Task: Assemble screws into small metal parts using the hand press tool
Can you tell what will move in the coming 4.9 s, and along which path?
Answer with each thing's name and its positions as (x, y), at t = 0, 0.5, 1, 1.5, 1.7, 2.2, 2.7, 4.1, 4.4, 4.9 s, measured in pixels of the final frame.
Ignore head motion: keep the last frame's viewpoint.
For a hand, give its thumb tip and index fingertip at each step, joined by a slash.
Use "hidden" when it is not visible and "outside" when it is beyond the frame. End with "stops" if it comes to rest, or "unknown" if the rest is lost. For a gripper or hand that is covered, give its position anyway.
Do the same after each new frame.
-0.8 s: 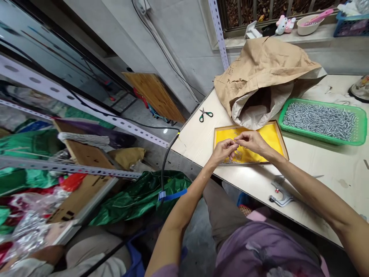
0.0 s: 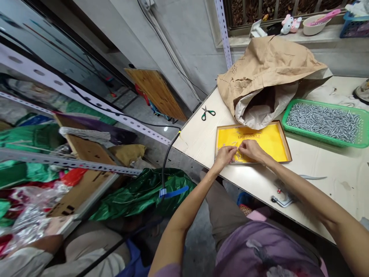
left hand: (236, 148)/(238, 152) (242, 139)/(238, 143) (221, 140)/(223, 140) (223, 159)/(221, 158) (233, 154)/(232, 156) (241, 147)/(239, 150) (237, 144)/(237, 146) (220, 147)/(222, 150) (223, 152)/(224, 152) (230, 150)/(226, 152)
right hand: (240, 148)/(239, 150) (240, 142)/(242, 145) (241, 149)/(238, 151) (239, 150)/(237, 151) (244, 147)/(241, 148) (240, 145)/(240, 147) (242, 144)/(239, 142) (231, 156)/(232, 157) (230, 153)/(229, 154) (227, 145)/(226, 148)

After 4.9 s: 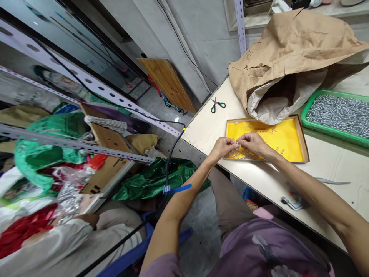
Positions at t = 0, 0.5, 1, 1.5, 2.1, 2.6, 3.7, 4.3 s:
left hand: (239, 146)/(236, 148) (228, 143)/(232, 143) (231, 150)/(232, 152) (235, 148)/(234, 152) (236, 154)/(235, 156) (238, 136)/(233, 138) (222, 140)/(225, 141) (227, 144)/(231, 144)
right hand: (237, 141)/(236, 143) (236, 149)/(236, 151) (234, 149)/(236, 151) (237, 145)/(237, 148) (242, 144)/(238, 141) (234, 139)/(235, 144) (228, 149)/(228, 150) (238, 141)/(237, 144)

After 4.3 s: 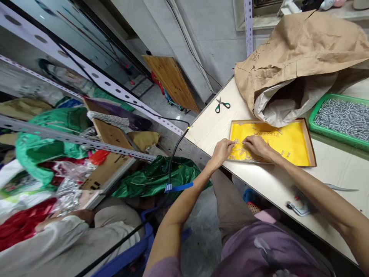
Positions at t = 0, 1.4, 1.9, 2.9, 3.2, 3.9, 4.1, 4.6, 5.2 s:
left hand: (232, 145)/(236, 145) (247, 153)/(246, 154) (242, 145)/(242, 149) (240, 144)/(243, 139) (247, 145)/(245, 141) (252, 149)/(250, 151) (247, 155)/(249, 154) (252, 153)/(251, 155) (251, 152)/(251, 153)
right hand: (243, 143)/(242, 145) (255, 145)/(253, 145) (253, 147)/(253, 148) (252, 150)/(249, 153) (247, 141)/(246, 143) (253, 144)/(249, 145) (258, 148)/(253, 147) (268, 147)/(263, 148) (282, 158)/(284, 162)

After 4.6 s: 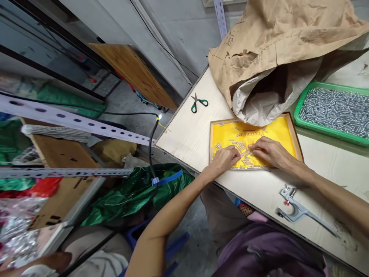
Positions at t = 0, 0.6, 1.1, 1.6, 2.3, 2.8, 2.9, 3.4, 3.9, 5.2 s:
small metal part with screw: hidden hidden hidden hidden (223, 152) (268, 182) (281, 192) (285, 206) (283, 204) hidden
left hand: (237, 156)/(237, 159) (236, 157)/(236, 158) (239, 166)/(238, 167) (234, 150)/(232, 151) (230, 155)/(224, 152) (274, 187)/(266, 182) (285, 195)/(278, 192) (288, 207)/(282, 208) (283, 208)/(279, 209) (307, 220)/(316, 204)
right hand: (253, 150)/(249, 150) (270, 159)/(273, 163) (271, 156)/(276, 160) (246, 145)/(245, 147) (240, 150)/(238, 152) (314, 191)/(300, 182) (343, 216)/(324, 204) (361, 226)/(337, 210) (349, 203)/(334, 189) (316, 220)/(320, 207)

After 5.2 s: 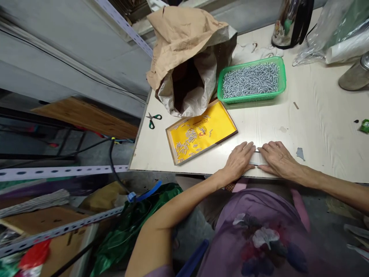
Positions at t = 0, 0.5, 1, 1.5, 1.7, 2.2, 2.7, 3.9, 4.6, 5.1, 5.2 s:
silver hand press pliers: (254, 158) (252, 152) (244, 149) (244, 153) (243, 153) (244, 155) (243, 155) (243, 154) (244, 160) (251, 158) (252, 158)
small metal part with screw: hidden hidden hidden hidden (233, 159) (227, 98) hidden hidden hidden hidden hidden
small metal part with screw: hidden hidden hidden hidden hidden hidden (210, 130) (235, 160) (235, 167) hidden hidden
left hand: (253, 165)/(254, 151) (251, 155)/(250, 151) (252, 157)/(256, 150) (241, 159)/(243, 158) (233, 161)/(231, 162) (227, 112)/(224, 110) (207, 130)/(208, 134) (236, 162)/(232, 166) (236, 167)/(230, 173) (254, 166)/(253, 154) (257, 166)/(257, 151)
right hand: (259, 162)/(259, 151) (255, 149)/(256, 149) (255, 147)/(256, 142) (255, 132)/(255, 138) (255, 132)/(255, 138) (258, 131)/(255, 138) (257, 132)/(255, 137) (256, 131)/(254, 138) (256, 165)/(249, 143) (257, 163)/(249, 147) (258, 164)/(252, 146)

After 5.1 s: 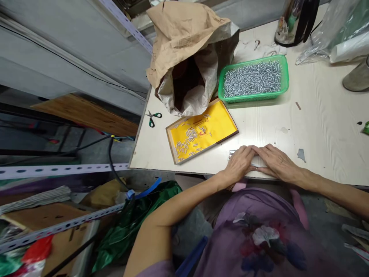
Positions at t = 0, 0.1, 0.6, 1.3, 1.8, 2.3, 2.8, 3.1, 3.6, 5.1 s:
silver hand press pliers: (251, 158) (253, 158) (254, 154) (241, 154) (243, 155) (243, 156) (242, 156) (242, 155) (241, 158) (253, 157)
small metal part with screw: hidden hidden hidden hidden (234, 162) (205, 98) hidden hidden hidden hidden
small metal part with screw: hidden hidden hidden hidden hidden hidden (213, 135) (232, 160) (234, 165) hidden
left hand: (254, 166)/(254, 155) (257, 167)/(258, 151) (258, 154)/(253, 154) (259, 164)/(262, 162) (231, 164)/(229, 168) (202, 102)/(204, 101) (211, 136)/(213, 139) (232, 160)/(230, 164) (235, 168)/(232, 171) (254, 164)/(257, 150)
right hand: (258, 163)/(250, 148) (258, 165)/(253, 147) (257, 152)/(259, 154) (255, 131)/(256, 133) (258, 130)/(257, 136) (258, 130)/(258, 137) (258, 130)/(258, 136) (259, 130)/(258, 137) (258, 132)/(256, 140) (257, 163)/(257, 153)

